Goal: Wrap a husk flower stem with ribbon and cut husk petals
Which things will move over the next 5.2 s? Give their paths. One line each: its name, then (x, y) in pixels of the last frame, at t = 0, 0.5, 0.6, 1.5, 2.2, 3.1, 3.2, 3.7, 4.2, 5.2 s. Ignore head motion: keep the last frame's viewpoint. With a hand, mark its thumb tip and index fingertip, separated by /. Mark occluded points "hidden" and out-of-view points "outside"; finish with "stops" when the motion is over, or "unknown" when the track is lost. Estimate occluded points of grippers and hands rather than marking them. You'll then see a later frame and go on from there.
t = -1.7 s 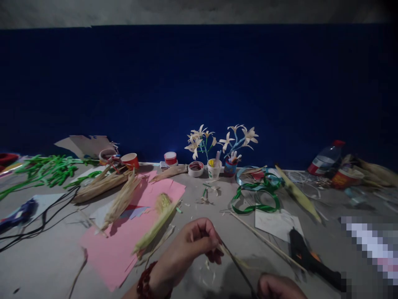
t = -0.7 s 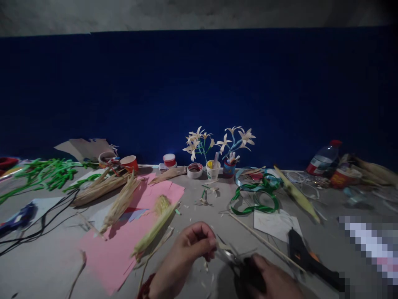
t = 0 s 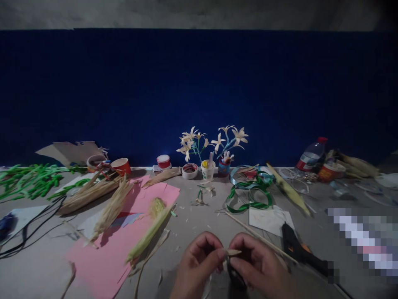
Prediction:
small husk petal: (232, 252) (233, 259) (232, 257) (231, 261) (230, 260) (242, 253) (240, 251) (237, 253) (232, 253) (238, 253)
left hand: (226, 249)/(219, 254) (227, 253)/(219, 262) (224, 250)/(217, 260) (224, 252)/(217, 261) (222, 262)/(229, 266) (210, 249)/(217, 253) (216, 252)/(221, 252) (225, 255)/(236, 263) (220, 257)/(227, 268) (219, 260)/(227, 271)
right hand: (231, 256)/(234, 259) (239, 256)/(245, 263) (247, 251)/(252, 261) (240, 257)/(228, 254) (237, 261)/(234, 269) (247, 255)/(246, 263) (247, 255)/(247, 265) (244, 256)/(241, 264) (259, 250)/(253, 243) (250, 251)/(250, 262)

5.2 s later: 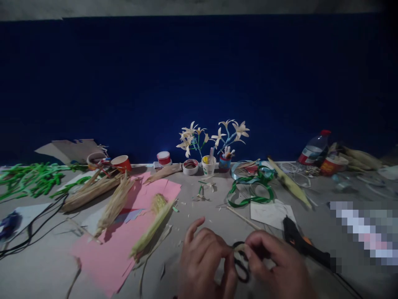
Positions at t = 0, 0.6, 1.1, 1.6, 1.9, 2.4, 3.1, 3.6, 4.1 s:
small husk petal: (240, 248) (232, 246) (232, 246) (234, 247) (238, 243) (237, 244) (240, 245) (243, 245) (228, 242)
left hand: (221, 254)/(229, 265) (217, 249)/(225, 262) (222, 253)/(230, 252) (224, 249)/(230, 258) (207, 239)/(213, 246) (222, 242)/(232, 248) (211, 238)/(220, 241) (227, 239)/(236, 254) (218, 243)/(226, 253)
right hand: (252, 245)/(252, 256) (255, 244)/(255, 256) (242, 243)/(239, 253) (240, 246)/(240, 256) (244, 243)/(243, 252) (248, 246)/(246, 255) (260, 242)/(258, 250) (245, 247)/(241, 247) (266, 242)/(262, 238)

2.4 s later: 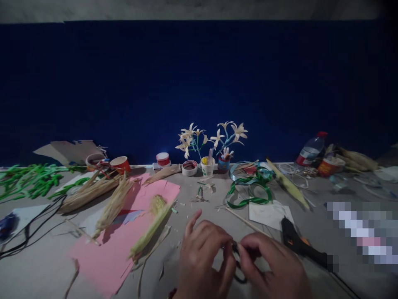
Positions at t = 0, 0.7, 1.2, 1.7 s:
small husk petal: (234, 244) (238, 245) (240, 245) (226, 243)
left hand: (220, 242)/(230, 248) (209, 239)/(218, 241) (225, 239)/(234, 254) (216, 244)/(223, 253)
right hand: (246, 247)/(244, 255) (257, 242)/(255, 250) (243, 247)/(238, 247) (263, 242)/(259, 238)

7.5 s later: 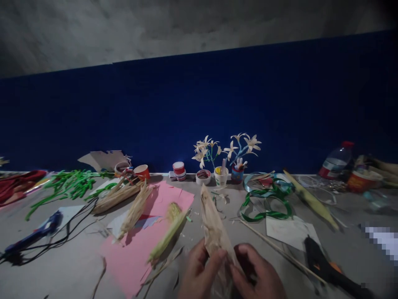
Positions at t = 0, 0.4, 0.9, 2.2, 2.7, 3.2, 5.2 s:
broad dried corn husk: (216, 233) (220, 239) (226, 246) (225, 243) (191, 233) (158, 216) (155, 219)
narrow husk strip: hidden hidden hidden hidden (290, 221) (256, 260) (266, 245)
left hand: (225, 250)/(226, 242) (225, 261)/(228, 248) (224, 252)/(225, 242) (235, 268)/(233, 276) (193, 251)/(193, 253) (163, 214)/(158, 208) (237, 265)/(232, 279)
right hand: (227, 264)/(230, 264) (237, 258)/(232, 263) (232, 270)/(234, 265) (245, 270)/(249, 277) (287, 236)/(290, 240) (255, 255)/(259, 269) (278, 247)/(274, 247)

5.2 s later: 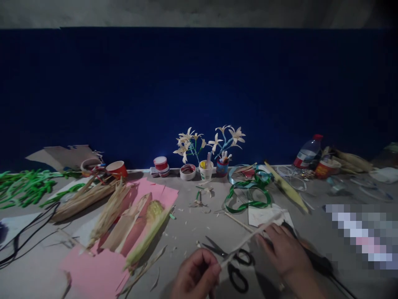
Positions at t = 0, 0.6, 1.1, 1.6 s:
narrow husk strip: (249, 238) (240, 213) (248, 208) (241, 205)
long thin stem stick: (252, 232) (256, 235) (256, 249) (262, 271)
left hand: (221, 263)/(215, 276) (218, 246)/(217, 256) (222, 227)/(222, 235) (216, 230)/(215, 238)
right hand: (258, 236)/(255, 235) (266, 246)/(262, 244) (264, 254)/(260, 255) unknown

